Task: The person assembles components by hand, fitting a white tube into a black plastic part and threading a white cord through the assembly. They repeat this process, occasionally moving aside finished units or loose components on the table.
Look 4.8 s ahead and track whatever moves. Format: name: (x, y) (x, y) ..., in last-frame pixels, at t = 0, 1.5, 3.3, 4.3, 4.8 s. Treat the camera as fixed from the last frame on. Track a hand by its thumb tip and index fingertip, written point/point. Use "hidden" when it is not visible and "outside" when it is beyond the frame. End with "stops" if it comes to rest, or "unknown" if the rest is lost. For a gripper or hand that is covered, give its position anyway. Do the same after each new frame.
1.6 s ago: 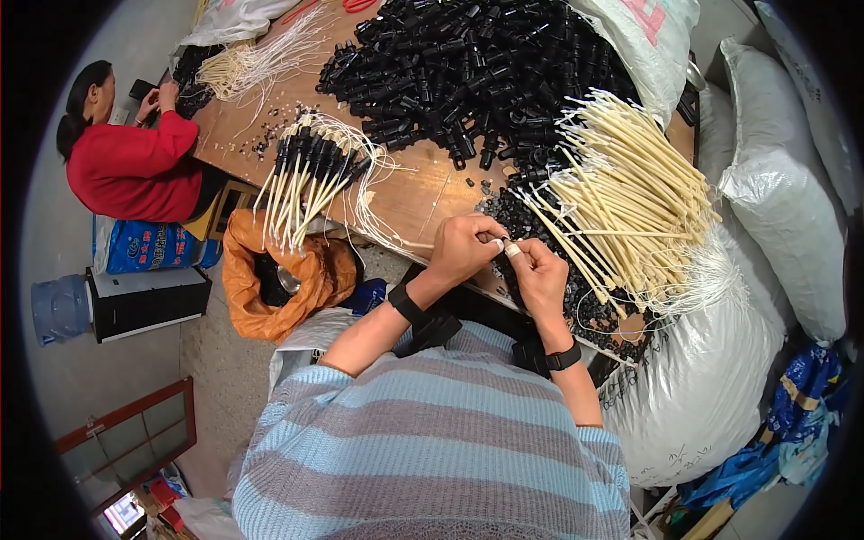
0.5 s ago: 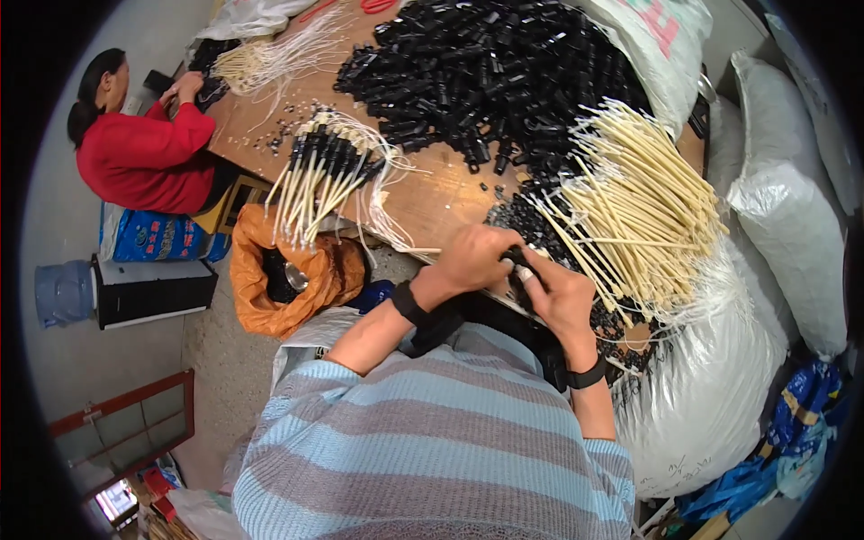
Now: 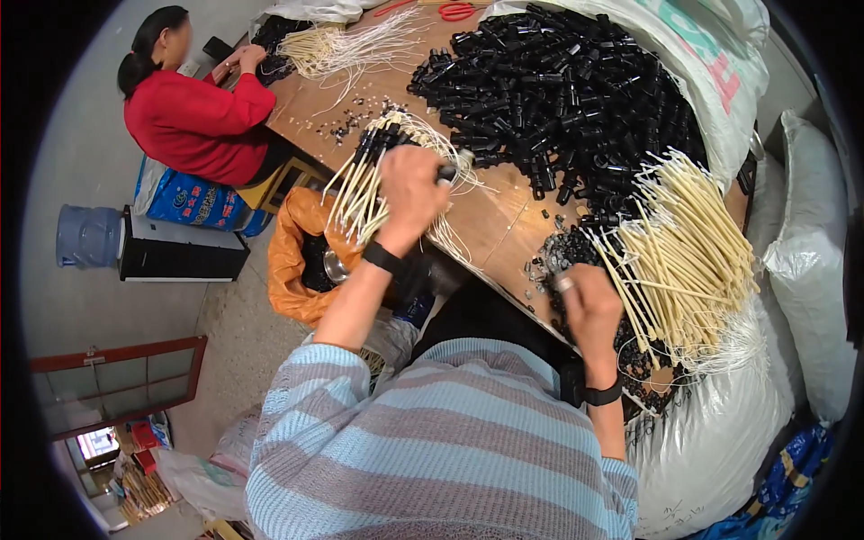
cream tube with white cord: hidden (556, 281) (538, 285) (559, 282) (570, 286)
black plastic socket: hidden (570, 283) (549, 292) (577, 291) (572, 287)
left hand: (446, 179)/(447, 164) (554, 280)/(570, 277) (549, 285)/(553, 284) (572, 282)/(591, 278) (566, 281)/(572, 277)
right hand: (558, 286)/(564, 275) (589, 290)/(597, 272) (558, 295)/(554, 282) (579, 290)/(576, 283) (575, 289)/(580, 282)

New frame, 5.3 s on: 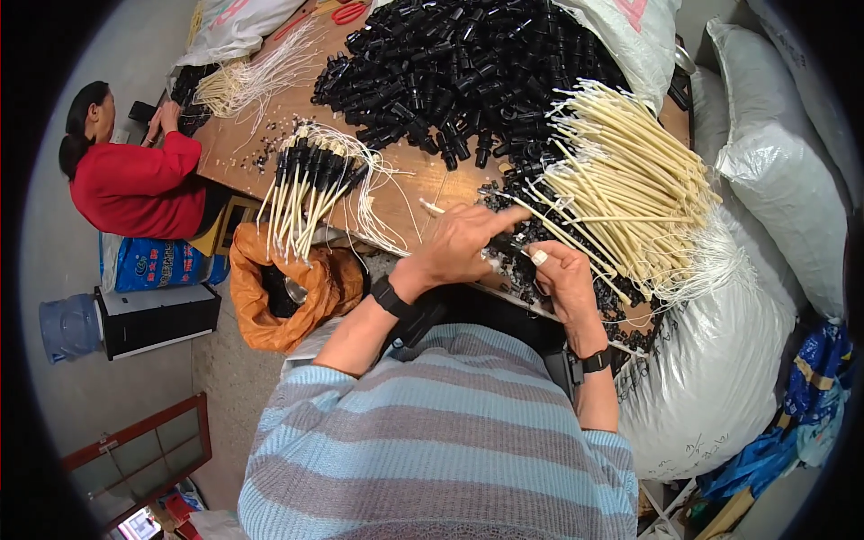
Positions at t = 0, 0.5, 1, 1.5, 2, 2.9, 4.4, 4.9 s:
cream tube with white cord: (483, 232) (479, 239) (489, 240) (483, 243) (473, 247) (457, 244) hidden hidden
black plastic socket: (504, 246) (499, 242) (501, 235) (499, 247) (497, 245) (478, 243) hidden hidden
cream tube with white cord: (572, 246) (572, 246) (572, 246) (572, 246) (572, 246) (572, 246) (555, 233) (528, 247)
black plastic socket: hidden hidden hidden hidden hidden hidden (450, 172) (458, 199)
left hand: (491, 248)/(513, 226) (488, 245)/(501, 226) (500, 242)/(513, 225) (495, 248)/(511, 224) (484, 251)/(495, 233) (468, 246)/(475, 228) (445, 179)/(446, 166) (449, 208)/(467, 192)
right hand: (529, 251)/(523, 249) (518, 253)/(520, 236) (519, 250)/(523, 242) (518, 252)/(522, 242) (516, 263)/(509, 244) (500, 255)/(489, 234) (578, 249)/(580, 242) (542, 265)/(536, 249)

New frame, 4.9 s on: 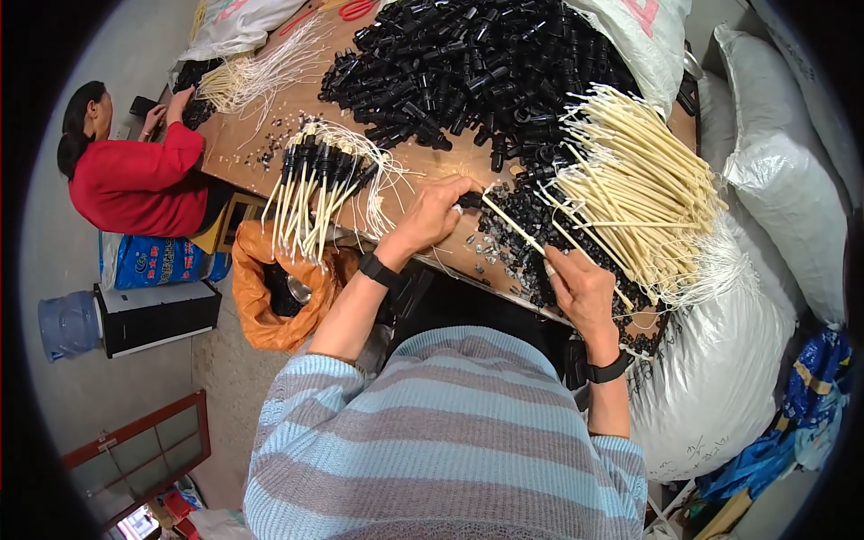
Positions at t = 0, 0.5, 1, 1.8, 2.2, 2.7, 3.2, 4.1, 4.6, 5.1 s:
cream tube with white cord: (540, 250) (519, 243) (464, 221) (478, 234) (485, 248) (480, 255) (483, 272) (486, 264) (478, 272) (488, 265)
black plastic socket: (470, 200) (526, 240) (476, 211) (497, 232) (509, 251) (507, 259) (514, 269) (509, 267) (512, 268) (519, 265)
left hand: (460, 208)/(480, 193) (505, 243)/(531, 236) (478, 222)/(480, 218) (485, 241)/(501, 222) (489, 251)/(511, 238) (498, 254)/(507, 248) (470, 233)/(486, 223) (505, 253)/(505, 249) (471, 213)/(476, 202) (486, 234)/(494, 229)
right hand: (553, 268)/(548, 252) (546, 252)/(555, 211) (627, 248)/(606, 245) (534, 254)/(532, 246) (526, 257)/(525, 247) (519, 263)/(519, 251) (529, 263)/(522, 258) (518, 266)/(514, 262) (522, 262)/(519, 258) (532, 255)/(531, 252)

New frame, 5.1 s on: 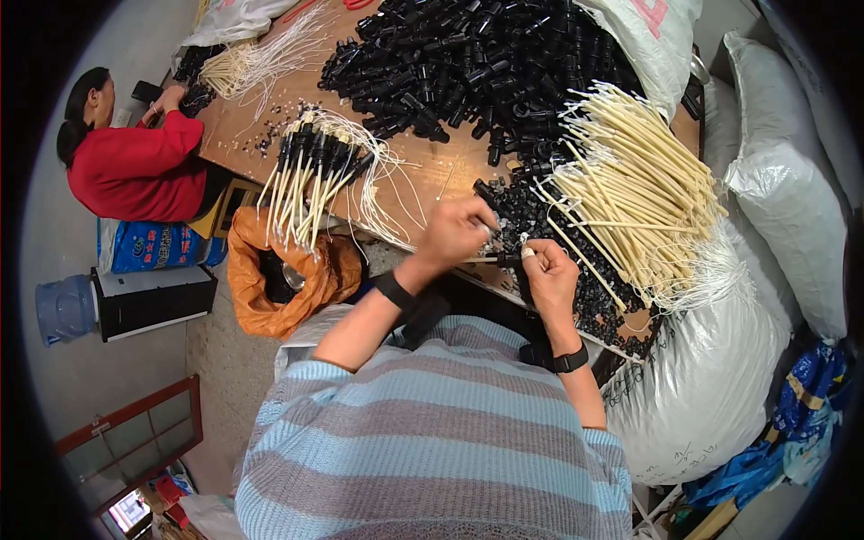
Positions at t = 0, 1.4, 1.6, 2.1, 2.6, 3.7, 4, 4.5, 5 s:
cream tube with white cord: (479, 259) (496, 251) (472, 244) (434, 228) (344, 206) (344, 206) hidden hidden hidden
black plastic socket: (510, 261) (534, 261) (510, 249) (485, 246) (355, 175) stops
cream tube with white cord: (586, 263) (586, 263) (586, 263) (586, 263) (586, 263) (535, 245) (530, 248) (517, 255) (494, 255)
black plastic socket: hidden hidden hidden hidden hidden (411, 183) (393, 186) (492, 244) (504, 255)
left hand: (479, 228)/(487, 224) (509, 264)/(531, 241) (499, 252)/(516, 235) (488, 243)/(491, 238) (415, 189)/(419, 162) (410, 185)/(409, 173) (398, 194)/(407, 179) (478, 237)/(503, 236) (495, 266)/(518, 244)
right hand: (524, 251)/(523, 248) (557, 255)/(553, 242) (537, 271)/(528, 246) (502, 253)/(511, 239) (515, 267)/(518, 256) (550, 262)/(548, 249) (540, 264)/(537, 248) (533, 269)/(535, 240) (543, 260)/(559, 263)

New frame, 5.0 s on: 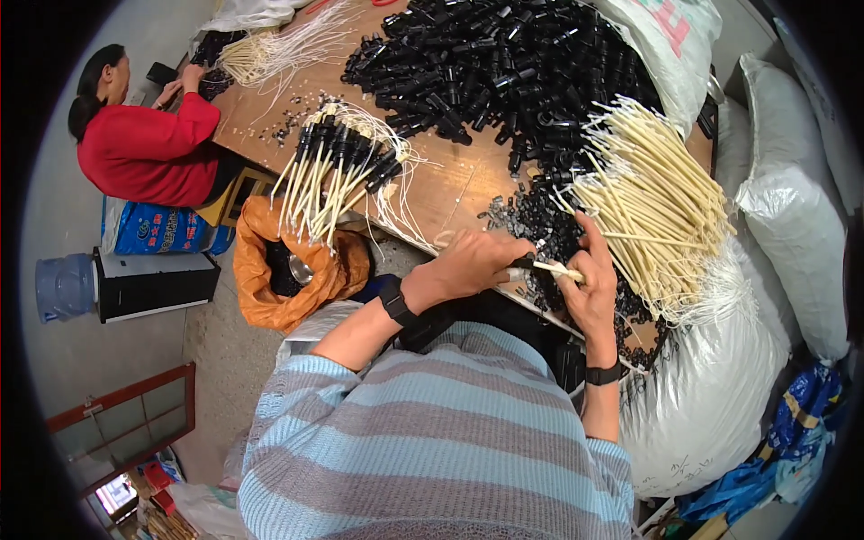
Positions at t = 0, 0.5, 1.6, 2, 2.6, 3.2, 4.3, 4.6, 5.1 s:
cream tube with white cord: (513, 259) (488, 241) (471, 241) (479, 254) (474, 267) (473, 264) (474, 254) (478, 253) (485, 258)
black plastic socket: (522, 261) (517, 221) (507, 248) (514, 263) (507, 273) (502, 268) (523, 251) (526, 247) (523, 263)
left hand: (513, 270)/(537, 251) (514, 237)/(521, 232) (483, 247)/(509, 236) (490, 261)/(517, 249) (500, 263)/(505, 259) (494, 272)/(511, 257) (528, 245)/(538, 237) (529, 249)/(543, 230) (503, 226)/(509, 209)
right hand: (559, 268)/(576, 272) (531, 269)/(534, 254) (537, 264)/(535, 260) (525, 266)/(525, 257) (517, 276)/(513, 265) (518, 277)/(517, 264) (533, 255)/(527, 253) (537, 254)/(531, 250) (535, 259)/(534, 257)

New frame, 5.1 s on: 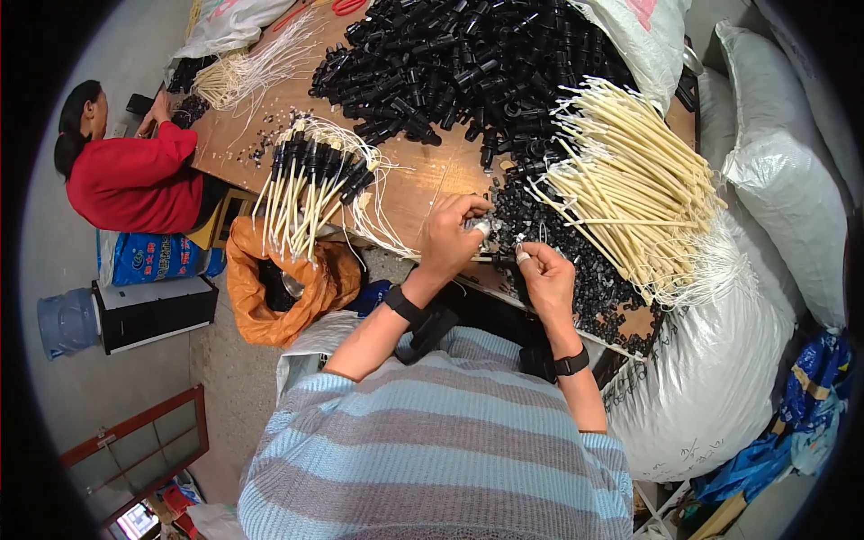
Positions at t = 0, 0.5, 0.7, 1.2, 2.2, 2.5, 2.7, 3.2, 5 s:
cream tube with white cord: (466, 256) (458, 259) (466, 262) (466, 254) (471, 234) (464, 235) (476, 234) (453, 247) hidden
black plastic socket: (505, 258) (500, 262) (508, 266) (509, 262) (507, 242) (493, 234) (517, 248) (516, 249) hidden
left hand: (480, 222)/(485, 204) (499, 256)/(511, 241) (451, 203)/(470, 188) (429, 178)/(436, 164) (505, 242)/(515, 232) (494, 236)/(497, 229) (502, 250)/(519, 235) (495, 256)/(509, 243) (445, 192)/(456, 168)
right hand: (517, 253)/(516, 251) (516, 261)/(514, 254) (525, 261)/(522, 256) (525, 253)/(521, 255) (520, 246)/(522, 241) (516, 249)/(518, 241) (540, 246)/(535, 239) (513, 251)/(520, 242) (547, 258)/(548, 251)

